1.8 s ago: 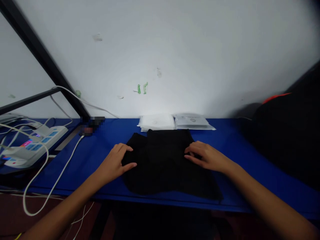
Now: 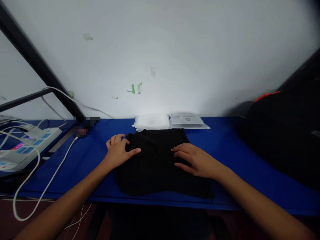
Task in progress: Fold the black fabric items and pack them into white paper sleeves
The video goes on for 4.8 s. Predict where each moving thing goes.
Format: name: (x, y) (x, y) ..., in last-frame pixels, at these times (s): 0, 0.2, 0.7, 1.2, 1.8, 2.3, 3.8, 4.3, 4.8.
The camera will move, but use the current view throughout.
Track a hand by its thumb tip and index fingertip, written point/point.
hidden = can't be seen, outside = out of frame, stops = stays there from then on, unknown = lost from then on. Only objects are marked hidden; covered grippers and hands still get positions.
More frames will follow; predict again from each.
black fabric garment: (156, 148) (156, 148) (166, 151) (172, 159) (178, 161) (159, 156) hidden hidden hidden
white translucent sleeve with logo: (153, 121) (153, 121) (153, 121) (153, 121) (153, 121) (166, 127) (167, 142) (166, 140) (161, 138)
left hand: (139, 149)/(129, 146) (138, 147)/(131, 146) (152, 158)/(155, 149) (172, 161)/(172, 155) (139, 125)/(145, 126) (150, 152)/(163, 138) (154, 158)/(168, 148) (152, 151)/(157, 152) (142, 143)/(148, 145)
right hand: (177, 165)/(174, 159) (179, 162)/(175, 156) (181, 157)/(178, 152) (178, 166)/(173, 152) (192, 166)/(172, 156) (167, 154)/(157, 150) (165, 152)/(163, 146) (158, 157)/(156, 148) (178, 137)/(172, 139)

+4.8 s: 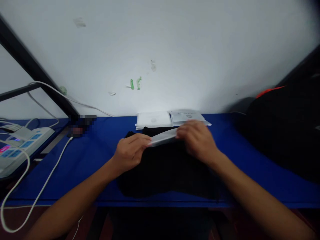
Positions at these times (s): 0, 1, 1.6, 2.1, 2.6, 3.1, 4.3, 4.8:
black fabric garment: (162, 168) (162, 168) (159, 163) (163, 160) (164, 159) (163, 159) (155, 152) (160, 145)
white translucent sleeve with logo: (166, 137) (186, 112) (191, 111) stops
left hand: (145, 142)/(151, 145) (136, 190)/(138, 176) (122, 176)/(129, 175) (124, 138)/(128, 126) (145, 133)/(146, 132) (134, 143)/(134, 135) (118, 148)/(113, 147) (138, 132)/(136, 123)
right hand: (182, 135)/(176, 137) (196, 122)/(184, 114) (191, 189)/(178, 168) (195, 140)/(188, 135) (186, 129)/(181, 127) (200, 167)/(194, 166) (185, 158)/(182, 155) (183, 166)/(177, 156)

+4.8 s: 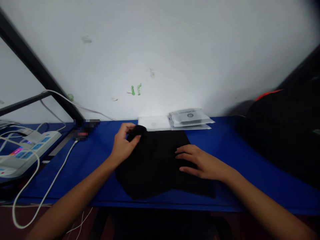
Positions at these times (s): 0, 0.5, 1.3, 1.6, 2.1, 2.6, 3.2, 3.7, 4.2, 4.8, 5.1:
black fabric garment: (159, 148) (159, 148) (159, 146) (168, 153) (182, 160) (184, 159) (164, 149) (165, 155) hidden hidden hidden
white translucent sleeve with logo: (154, 123) (154, 123) (154, 123) (154, 123) (154, 123) (154, 123) (161, 129) (158, 138) (159, 143) (159, 140) (161, 142)
left hand: (138, 135)/(136, 127) (138, 149)/(144, 137) (134, 139)/(134, 135) (156, 165)/(161, 152) (177, 162)/(176, 156) (145, 128)/(147, 127) (151, 149)/(161, 136) (149, 163)/(166, 142) (158, 172)/(173, 150) (150, 150)/(158, 149) (155, 157)/(160, 155)
right hand: (181, 169)/(176, 159) (181, 170)/(175, 160) (183, 165)/(176, 153) (183, 166)/(177, 154) (185, 165)/(176, 149) (193, 164)/(184, 162) (182, 168)/(167, 150) (174, 160)/(164, 147) unknown

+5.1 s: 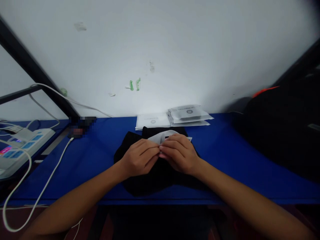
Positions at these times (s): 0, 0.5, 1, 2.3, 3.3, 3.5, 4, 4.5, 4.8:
left hand: (157, 153)/(162, 152) (153, 148)/(158, 153) (155, 148)/(157, 154) (156, 148)/(158, 149) (156, 148)/(160, 152) (157, 148)/(160, 151) (159, 153)/(155, 160) (160, 161)/(156, 167) (162, 158)/(158, 163)
right hand: (161, 154)/(159, 150) (160, 149)/(158, 150) (161, 151)/(161, 154) (164, 151)/(161, 152) (162, 153)/(160, 155) (164, 152)/(161, 153) (163, 154)/(162, 155) (164, 160)/(165, 163) (165, 159)/(165, 161)

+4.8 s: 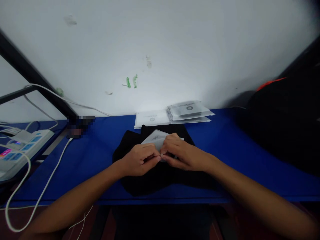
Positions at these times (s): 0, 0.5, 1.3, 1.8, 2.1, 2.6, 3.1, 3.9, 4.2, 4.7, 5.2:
white translucent sleeve with logo: (158, 138) (156, 139) (150, 142) (152, 140) (158, 138) (158, 139) (156, 138) (156, 143) (156, 142) (160, 138) (160, 139)
left hand: (160, 158)/(157, 163) (158, 157)/(158, 160) (158, 161)/(158, 166) (158, 157)/(158, 162) (155, 153)/(156, 155) (153, 152)/(156, 152) (156, 152)/(156, 154) (157, 160)/(157, 166) (156, 157)/(157, 160) (150, 149)/(153, 150) (156, 153)/(155, 150)
right hand: (163, 158)/(164, 160) (165, 159)/(162, 158) (165, 163)/(161, 162) (163, 159)/(161, 158) (162, 155)/(161, 154) (162, 155)/(160, 155) (160, 155)/(158, 153) (163, 163)/(161, 164) (161, 161)/(159, 159) (163, 151)/(156, 150) (164, 153)/(156, 153)

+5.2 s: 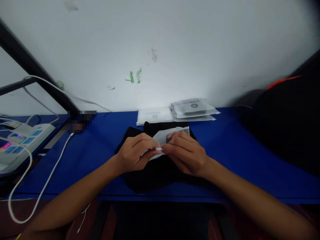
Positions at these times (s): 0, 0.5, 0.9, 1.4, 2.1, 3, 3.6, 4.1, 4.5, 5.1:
left hand: (160, 151)/(160, 148) (159, 150)/(162, 151) (161, 152)/(163, 154) (160, 152)/(161, 157) (160, 149)/(158, 153) (161, 158)/(154, 166) (158, 155)/(153, 161) (160, 156)/(153, 164) (161, 160)/(153, 169) (158, 157)/(151, 165)
right hand: (169, 151)/(161, 152) (168, 154)/(160, 152) (168, 156)/(162, 157) (168, 157)/(162, 161) (166, 151)/(162, 151) (169, 156)/(162, 162) (164, 155)/(162, 158) (164, 157)/(164, 161) (166, 160)/(164, 166) (163, 158)/(161, 162)

